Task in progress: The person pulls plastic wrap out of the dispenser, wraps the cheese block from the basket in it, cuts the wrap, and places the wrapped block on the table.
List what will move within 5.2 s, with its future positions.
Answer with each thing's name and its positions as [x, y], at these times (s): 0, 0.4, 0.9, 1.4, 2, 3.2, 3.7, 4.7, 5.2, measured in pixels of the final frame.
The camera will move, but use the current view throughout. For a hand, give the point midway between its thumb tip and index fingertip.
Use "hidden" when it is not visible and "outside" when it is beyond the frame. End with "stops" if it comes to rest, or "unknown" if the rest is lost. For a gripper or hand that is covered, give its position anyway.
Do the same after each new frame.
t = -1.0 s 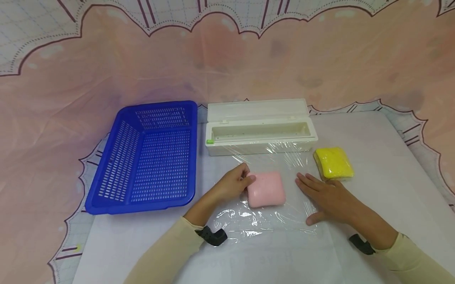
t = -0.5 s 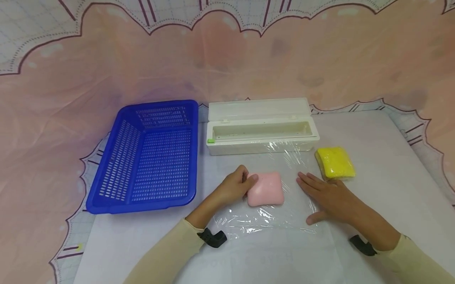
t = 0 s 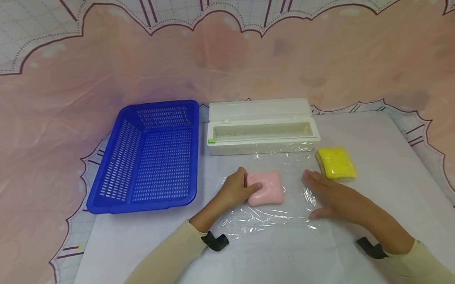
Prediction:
pink cheese block: [265, 189] [264, 187] [263, 186] [263, 186] [263, 186] [263, 186] [263, 186] [265, 170] [262, 156]
clear plastic wrap sheet: [266, 194] [266, 194] [265, 191] [265, 190] [264, 180] [263, 177] [263, 177] [264, 166] [261, 156]
left hand: [250, 184] [243, 190] [235, 232] [233, 226] [234, 201] [247, 192] [251, 197] [249, 164] [247, 154]
right hand: [299, 198] [299, 220] [298, 226] [298, 224] [299, 203] [277, 189] [269, 197] [266, 170] [265, 154]

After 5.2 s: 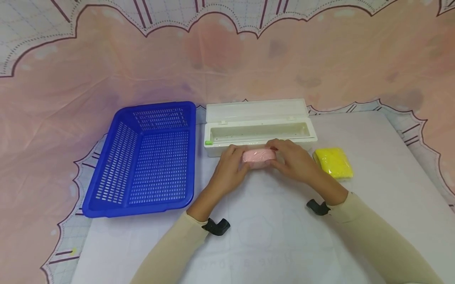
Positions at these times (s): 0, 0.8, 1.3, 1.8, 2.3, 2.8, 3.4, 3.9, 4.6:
clear plastic wrap sheet: [259, 158] [258, 155] [258, 155] [275, 159] stops
green slide cutter: [209, 143] [209, 143] [209, 143] [209, 143] [209, 143] [208, 142] [210, 143] [213, 142] [231, 141]
left hand: [244, 155] [242, 151] [244, 154] [226, 155] [207, 151] [204, 147] stops
right hand: [262, 155] [262, 152] [262, 152] [251, 145] [217, 140] [209, 140] [211, 142] [213, 140] [229, 139]

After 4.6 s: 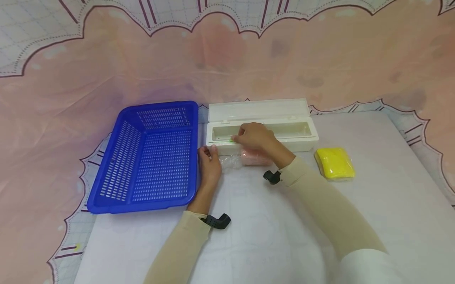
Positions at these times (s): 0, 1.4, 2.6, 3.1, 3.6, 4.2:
green slide cutter: [233, 140] [274, 138] [307, 136] [313, 134] stops
left hand: [207, 146] [207, 146] [207, 146] [206, 146] [226, 154] [240, 154]
right hand: [231, 138] [271, 136] [311, 134] [312, 131] [270, 152] [261, 155]

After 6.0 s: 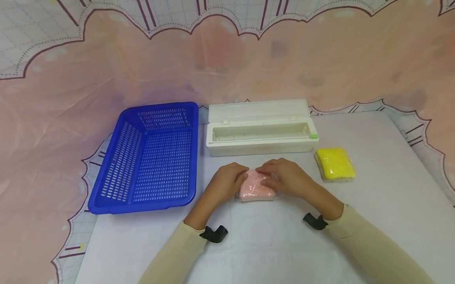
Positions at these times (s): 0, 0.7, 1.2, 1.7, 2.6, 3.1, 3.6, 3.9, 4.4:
left hand: [243, 172] [242, 186] [241, 183] [237, 186] [241, 206] [243, 200] [243, 193] [244, 195] [249, 217]
right hand: [255, 177] [264, 183] [258, 181] [263, 185] [260, 211] [258, 199] [256, 194] [257, 196] [259, 207]

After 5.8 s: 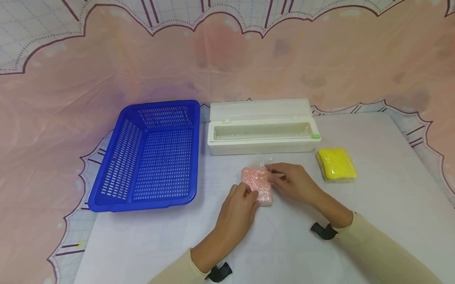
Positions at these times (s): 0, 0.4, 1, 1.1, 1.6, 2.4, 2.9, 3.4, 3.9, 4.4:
clear plastic wrap sheet: [257, 183] [256, 184] [254, 183] [254, 183] [255, 186] [254, 191] [251, 192] [251, 189] [251, 187] [250, 184]
left hand: [252, 199] [242, 194] [242, 195] [243, 194] [246, 195] [238, 186] [235, 180] [236, 200] [244, 203] [245, 190]
right hand: [262, 173] [264, 179] [264, 187] [265, 184] [258, 175] [260, 181] [261, 184] [262, 188] [252, 202] [249, 199]

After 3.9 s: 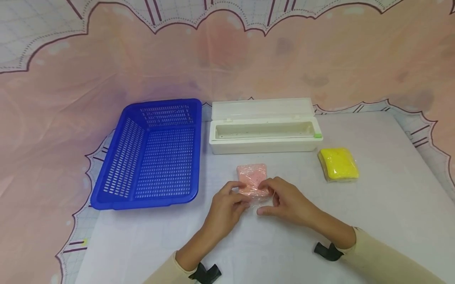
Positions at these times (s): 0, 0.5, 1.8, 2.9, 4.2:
pink cheese block: [253, 182] [252, 182] [251, 184] [260, 197] hidden
clear plastic wrap sheet: [253, 185] [252, 183] [251, 184] [260, 197] hidden
left hand: [246, 202] [246, 189] [237, 201] [248, 191] unknown
right hand: [254, 201] [251, 198] [253, 197] [260, 183] unknown

